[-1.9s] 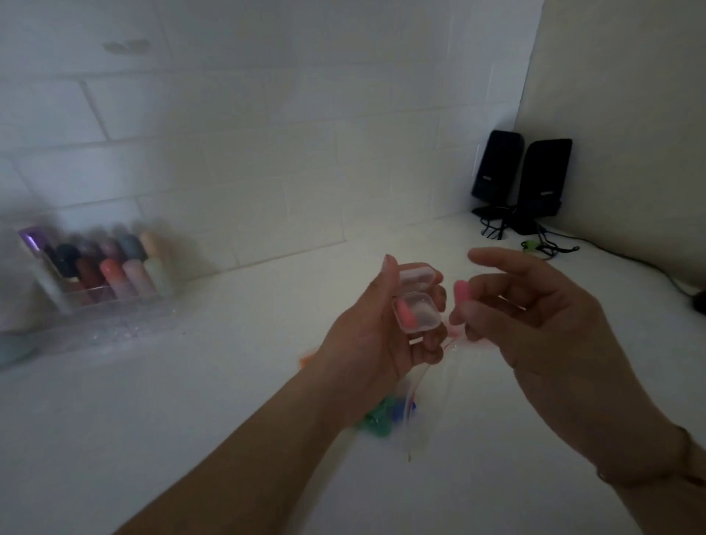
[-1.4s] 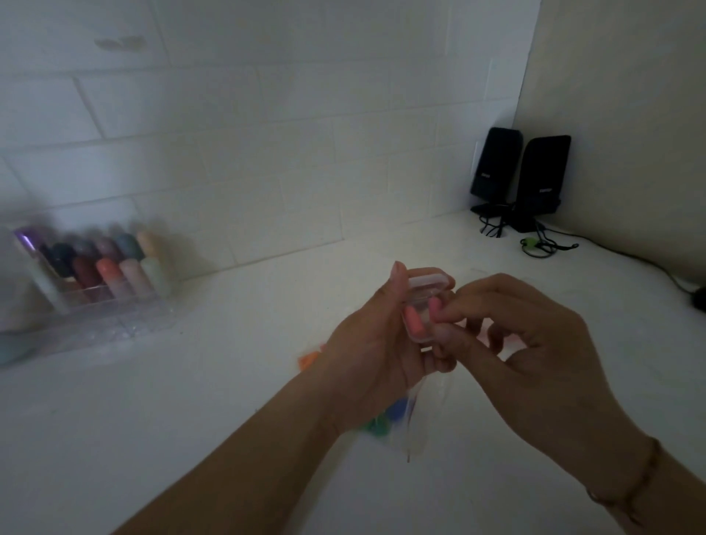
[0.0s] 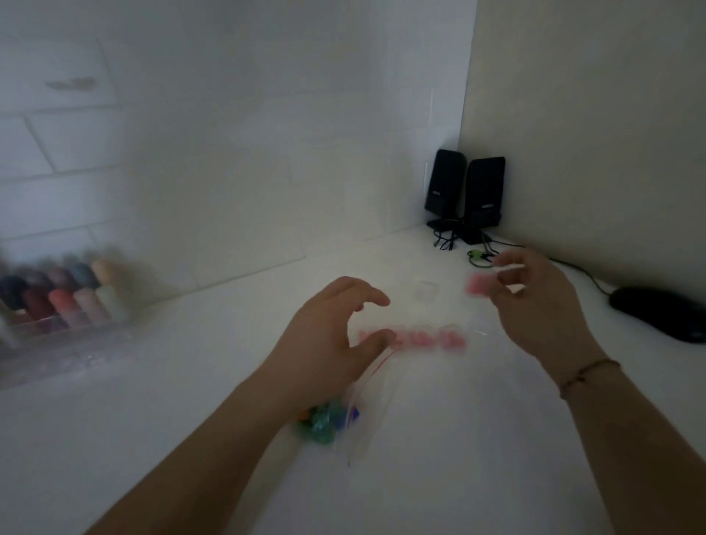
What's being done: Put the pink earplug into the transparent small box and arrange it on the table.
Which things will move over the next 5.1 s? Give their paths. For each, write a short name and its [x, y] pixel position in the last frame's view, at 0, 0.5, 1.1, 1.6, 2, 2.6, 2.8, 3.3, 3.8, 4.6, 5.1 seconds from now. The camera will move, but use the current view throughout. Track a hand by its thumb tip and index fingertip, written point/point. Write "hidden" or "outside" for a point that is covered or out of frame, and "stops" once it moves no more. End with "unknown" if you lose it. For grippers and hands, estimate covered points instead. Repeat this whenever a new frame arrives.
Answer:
small transparent box: [481, 285] [474, 333] [450, 340] stops
small transparent box: hidden hidden hidden hidden hidden [339, 344] [344, 346] [349, 354] [346, 362] [223, 316] [233, 348]
clear zip bag of colorful earplugs: [331, 415] [331, 415] [331, 415] [314, 419] [295, 422] [270, 421] [270, 421] [270, 421] [270, 421] [270, 421] [259, 413]
pink earplug: [484, 285] [476, 334] [455, 342] [455, 342] [455, 342] hidden hidden hidden hidden hidden hidden
pink earplug: [475, 286] [469, 336] [445, 342] [445, 342] [445, 342] hidden hidden hidden hidden hidden hidden
blue earplug: hidden hidden hidden [330, 435] [306, 429] stops
left hand: [396, 328]/[392, 297] [461, 347]/[446, 318] [425, 342]/[424, 314] [342, 414]/[349, 368] [322, 372]/[329, 362] [335, 341]/[363, 317] [341, 343]/[360, 316] [341, 353]/[367, 323] [344, 368]/[365, 328] [245, 320]/[241, 328] [258, 385]/[249, 357]
right hand: [473, 274]/[487, 267] [472, 319]/[481, 312] [465, 303]/[468, 303] [471, 328]/[468, 305] [467, 301]/[473, 286] [356, 342]/[359, 339] [364, 347]/[359, 345] [364, 357]/[366, 356] [361, 360]/[364, 362] [324, 475]/[291, 420] [305, 428]/[295, 412]

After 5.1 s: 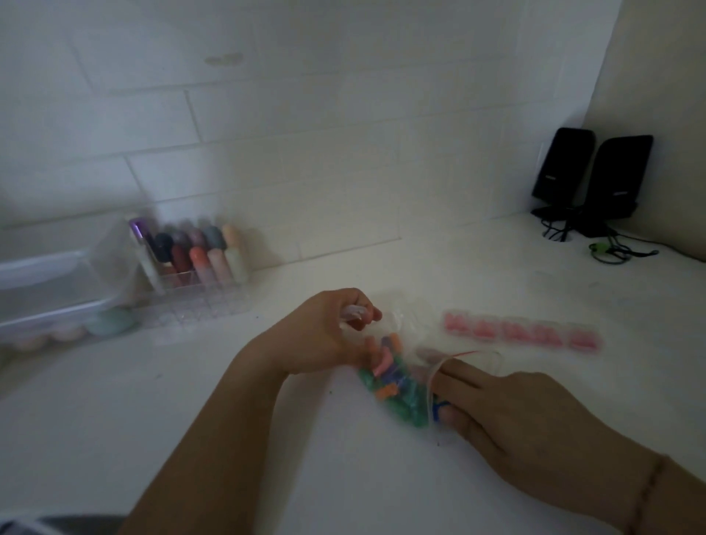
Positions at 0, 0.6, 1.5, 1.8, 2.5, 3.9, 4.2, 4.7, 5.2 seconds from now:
small transparent box: [355, 315] [371, 325] [433, 331] [436, 330] [362, 278] [384, 279] [443, 317] [451, 343] [459, 355]
clear zip bag of colorful earplugs: [397, 381] [406, 389] [426, 404] stops
pink earplug: hidden hidden [467, 327] [442, 344] [363, 285] [392, 278] [440, 330] [450, 357] [450, 366]
pink earplug: hidden hidden hidden hidden hidden [481, 371] [506, 307] [465, 348] [471, 363]
left hand: [377, 355]/[371, 327] [388, 355]/[389, 322] [445, 358]/[444, 302] [458, 363]/[455, 297] [377, 294]/[364, 248] [398, 298]/[383, 248] [454, 346]/[447, 276] [466, 377]/[474, 306] [458, 384]/[474, 270]
right hand: [441, 403]/[421, 387] [436, 398]/[407, 372] [462, 350]/[470, 341] [457, 350]/[446, 341] [490, 419]/[465, 415] [492, 397]/[487, 381] [518, 312]/[522, 290] [480, 348]/[464, 344] [462, 376]/[443, 317]

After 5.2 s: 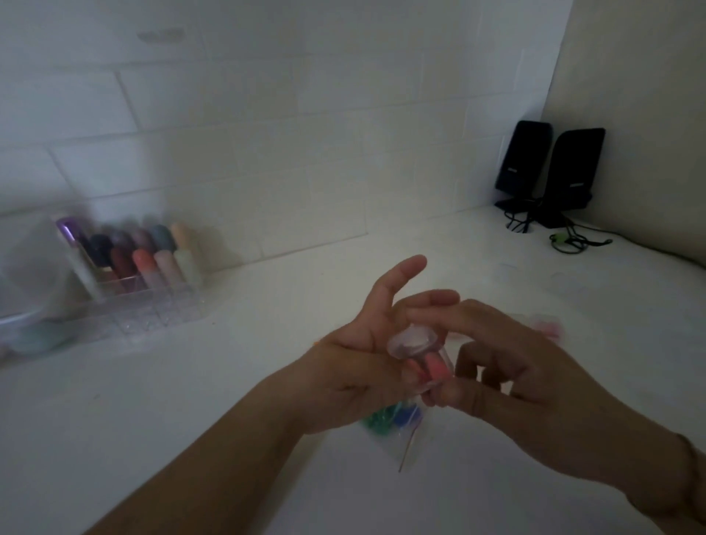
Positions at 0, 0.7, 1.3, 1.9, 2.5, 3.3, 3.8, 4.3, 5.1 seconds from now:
small transparent box: [422, 359] [458, 323] [596, 322] [560, 331] stops
small transparent box: hidden hidden [518, 272] [518, 272] [541, 274] [463, 319] [469, 330] [486, 364] [293, 309]
clear zip bag of colorful earplugs: [393, 416] [393, 416] [398, 380] [347, 350] [347, 350] [347, 350] [347, 350] [347, 350] [352, 379]
pink earplug: [415, 370] [451, 325] [586, 323] [554, 331] stops
pink earplug: [436, 365] [462, 324] [597, 324] [566, 333] stops
left hand: [423, 388]/[438, 265] [459, 361]/[451, 260] [417, 356]/[427, 329] [496, 277]/[502, 257] [547, 290]/[547, 269] [467, 326]/[470, 276] [464, 339]/[470, 277] [490, 402]/[499, 293] [323, 327]/[303, 329]
right hand: [426, 381]/[405, 319] [456, 313]/[444, 301] [572, 318]/[591, 308] [575, 288]/[575, 285] [564, 279]/[559, 255] [491, 307]/[478, 309] [497, 322]/[500, 330] [489, 323]/[497, 336] [397, 435]/[366, 372]

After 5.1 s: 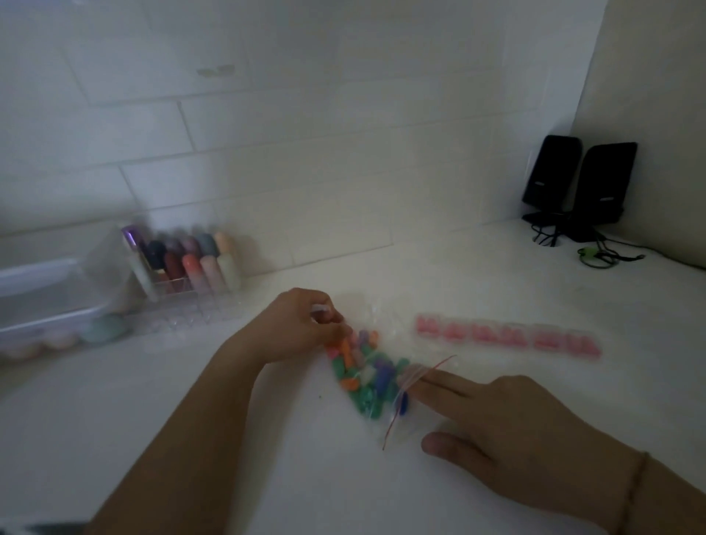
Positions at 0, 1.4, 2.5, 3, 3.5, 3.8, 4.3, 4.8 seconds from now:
small transparent box: [322, 312] [328, 307] [412, 344] [339, 314] [336, 323] [345, 338] [353, 333] [360, 339]
clear zip bag of colorful earplugs: [375, 377] [400, 381] [416, 408] [416, 408] [400, 389] [399, 390] [409, 388] [412, 391]
pink earplug: hidden hidden [419, 371] [344, 332] [343, 344] [343, 351] [356, 344] [362, 351]
pink earplug: hidden hidden hidden hidden hidden hidden [382, 356] [404, 361]
left hand: [350, 330]/[331, 331] [352, 290]/[346, 297] [391, 292]/[436, 333] [370, 307]/[353, 316] [362, 358]/[338, 340] [355, 371]/[356, 345] [373, 363]/[366, 340] [369, 366]/[360, 345]
right hand: [416, 430]/[388, 373] [444, 416]/[433, 395] [407, 392]/[401, 365] unknown

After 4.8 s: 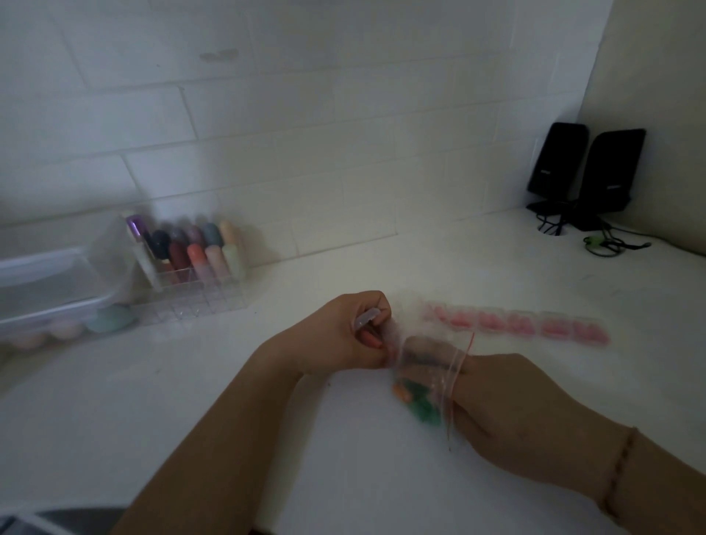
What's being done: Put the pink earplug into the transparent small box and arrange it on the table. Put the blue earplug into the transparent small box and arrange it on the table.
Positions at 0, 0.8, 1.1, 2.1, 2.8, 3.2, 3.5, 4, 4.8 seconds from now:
small transparent box: [368, 327] [334, 298] [361, 303] [432, 343] [503, 292] [499, 321] [447, 353] [437, 334] hidden
clear zip bag of colorful earplugs: [422, 377] [410, 357] [410, 357] [410, 357] [410, 357] [404, 352] [368, 351] [367, 356] [358, 349]
pink earplug: [371, 339] [339, 309] [364, 311] [431, 349] [495, 292] [493, 323] [444, 354] [433, 334] hidden
pink earplug: [414, 348] [455, 357] [489, 323] [431, 356] [512, 294] [507, 322] [454, 354] hidden hidden
blue earplug: [451, 383] [451, 383] [451, 383] [451, 383] [451, 383] [416, 376] [351, 377] [369, 384] hidden
left hand: [377, 353]/[369, 333] [372, 321]/[358, 302] [348, 240]/[365, 287] [430, 322]/[440, 284] [485, 352]/[458, 268] [375, 345]/[406, 316] [342, 341]/[369, 324] [360, 333]/[384, 334] [568, 274]/[600, 255]
right hand: [428, 384]/[395, 370] [459, 368]/[453, 363] [486, 345]/[485, 329] [464, 336]/[441, 324] [509, 282]/[509, 270] [497, 321]/[505, 311] [442, 339]/[461, 335] [438, 367]/[427, 325] [695, 298]/[675, 279]

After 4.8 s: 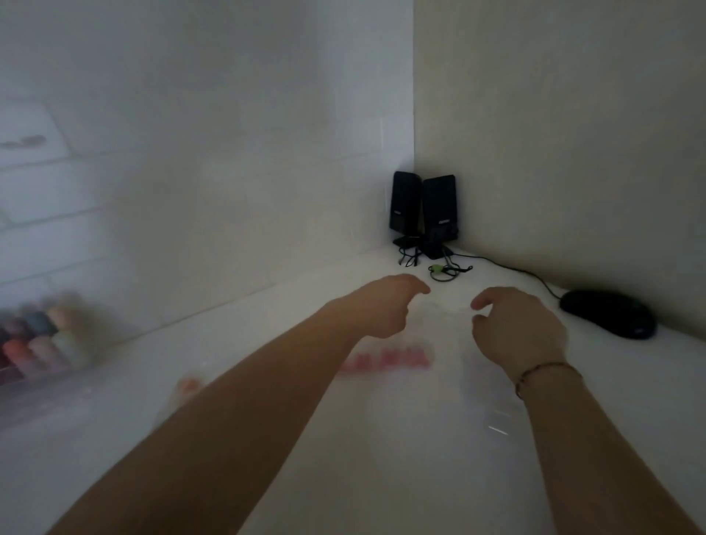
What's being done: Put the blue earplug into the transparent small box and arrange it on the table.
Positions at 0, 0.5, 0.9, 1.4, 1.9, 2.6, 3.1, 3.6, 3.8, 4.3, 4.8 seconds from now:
small transparent box: [428, 310] [425, 303] [292, 342] [304, 358] [333, 380] [186, 345] [154, 359] [162, 363] [164, 358] [208, 355] [201, 427]
clear zip bag of colorful earplugs: [193, 397] [193, 397] [193, 397] [193, 397] [193, 397] [193, 397] [193, 397] [129, 470] [89, 486] stops
blue earplug: hidden hidden hidden [107, 491] [107, 491] [107, 491] [107, 491] [125, 501] [132, 504] [66, 457] [104, 394]
left hand: [398, 307]/[423, 286] [419, 302]/[421, 299] [284, 339]/[307, 324] [292, 354]/[311, 338] [332, 391]/[354, 360] [214, 362]/[200, 316] [188, 370]/[182, 334] [188, 379]/[191, 339] [178, 359]/[183, 331] [206, 333]/[233, 322] [198, 336]/[236, 338]
right hand: [482, 314]/[471, 300] [435, 307]/[432, 284] [307, 340]/[306, 337] [324, 360]/[333, 365] [326, 340]/[328, 338] outside/[186, 474] [246, 461]/[247, 439] [228, 488]/[217, 466] [238, 476]/[223, 472] [213, 437]/[220, 419] [195, 378]/[193, 367]

